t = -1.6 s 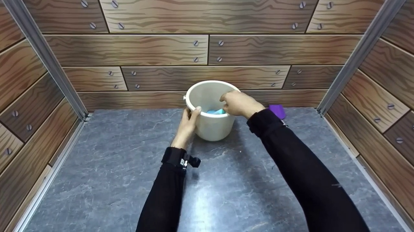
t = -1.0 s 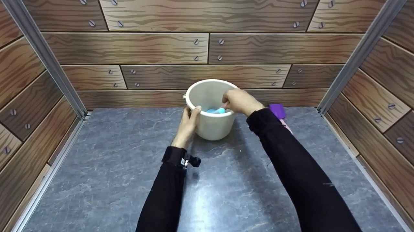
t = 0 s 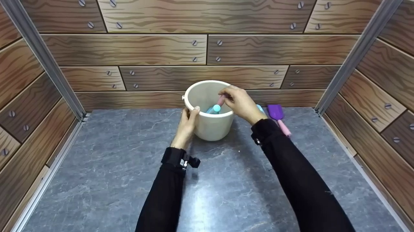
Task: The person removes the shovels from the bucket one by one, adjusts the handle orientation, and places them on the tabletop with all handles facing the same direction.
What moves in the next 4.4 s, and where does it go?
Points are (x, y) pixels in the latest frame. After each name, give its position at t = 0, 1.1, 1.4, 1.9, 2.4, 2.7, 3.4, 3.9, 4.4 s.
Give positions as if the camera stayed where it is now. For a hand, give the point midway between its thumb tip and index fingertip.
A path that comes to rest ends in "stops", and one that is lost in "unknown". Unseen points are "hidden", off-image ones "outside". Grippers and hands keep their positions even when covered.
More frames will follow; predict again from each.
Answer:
purple shovel with pink handle: (220, 103) (221, 102) (221, 102) (221, 96) (223, 93) (226, 89) (241, 79) (255, 77) (270, 81)
right hand: (227, 100) (229, 94) (227, 96) (231, 92) (234, 88) (238, 86) (257, 75) (273, 74) (288, 77)

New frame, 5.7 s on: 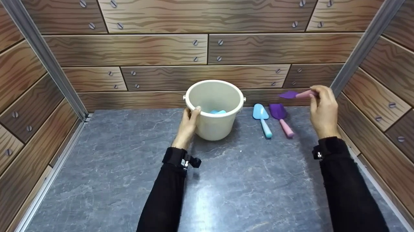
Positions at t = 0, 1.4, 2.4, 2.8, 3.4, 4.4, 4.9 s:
purple shovel with pink handle: (298, 95) (308, 114) (302, 119) stops
right hand: (313, 95) (323, 114) (313, 131) (310, 127) (302, 113) (271, 99) (249, 97)

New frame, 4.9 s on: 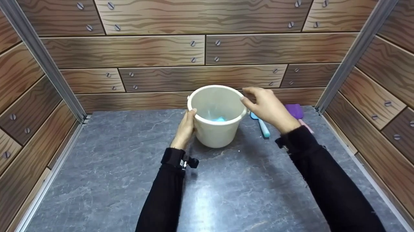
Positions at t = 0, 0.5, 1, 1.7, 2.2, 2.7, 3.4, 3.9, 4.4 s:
light blue shovel: hidden hidden hidden hidden (216, 119) (216, 117) (222, 108) (226, 105) (231, 104)
right hand: (247, 97) (230, 107) (225, 123) (223, 129) (227, 124) (226, 121) (232, 113) (236, 110) (241, 109)

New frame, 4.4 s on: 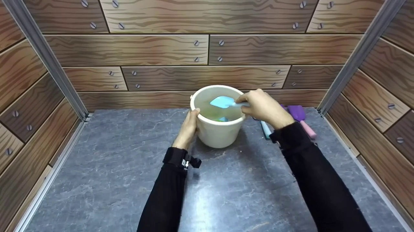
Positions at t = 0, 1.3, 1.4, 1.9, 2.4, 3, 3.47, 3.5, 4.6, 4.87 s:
light blue shovel: (234, 104) (253, 106) (257, 107) (269, 113) (278, 117) (278, 129) (273, 138) (273, 138) (267, 144) (264, 143)
right hand: (244, 110) (265, 113) (267, 114) (279, 121) (286, 126) (286, 136) (281, 144) (281, 145) (273, 154) (270, 153)

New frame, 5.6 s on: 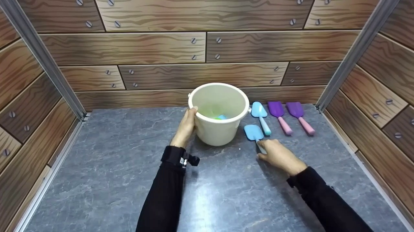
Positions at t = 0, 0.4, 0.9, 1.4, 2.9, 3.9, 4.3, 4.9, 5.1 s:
left hand: (203, 111) (203, 111) (203, 111) (204, 112) (202, 109) (229, 124) (232, 128) (234, 128) (237, 127)
right hand: (263, 157) (257, 133) (253, 114) (250, 111) stops

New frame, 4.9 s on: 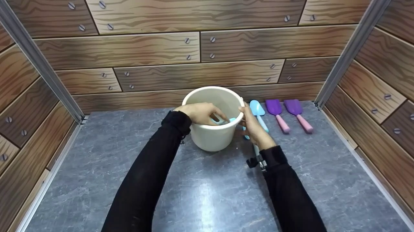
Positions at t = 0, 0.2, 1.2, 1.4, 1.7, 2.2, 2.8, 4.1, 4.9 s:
light blue toy rake: (224, 121) (224, 122) (221, 121) (221, 119) (219, 115) (212, 115) (214, 108) (201, 92) (185, 84)
left hand: (230, 128) (233, 126) (231, 127) (230, 125) (226, 120) (220, 113) (220, 105) (205, 97) (187, 91)

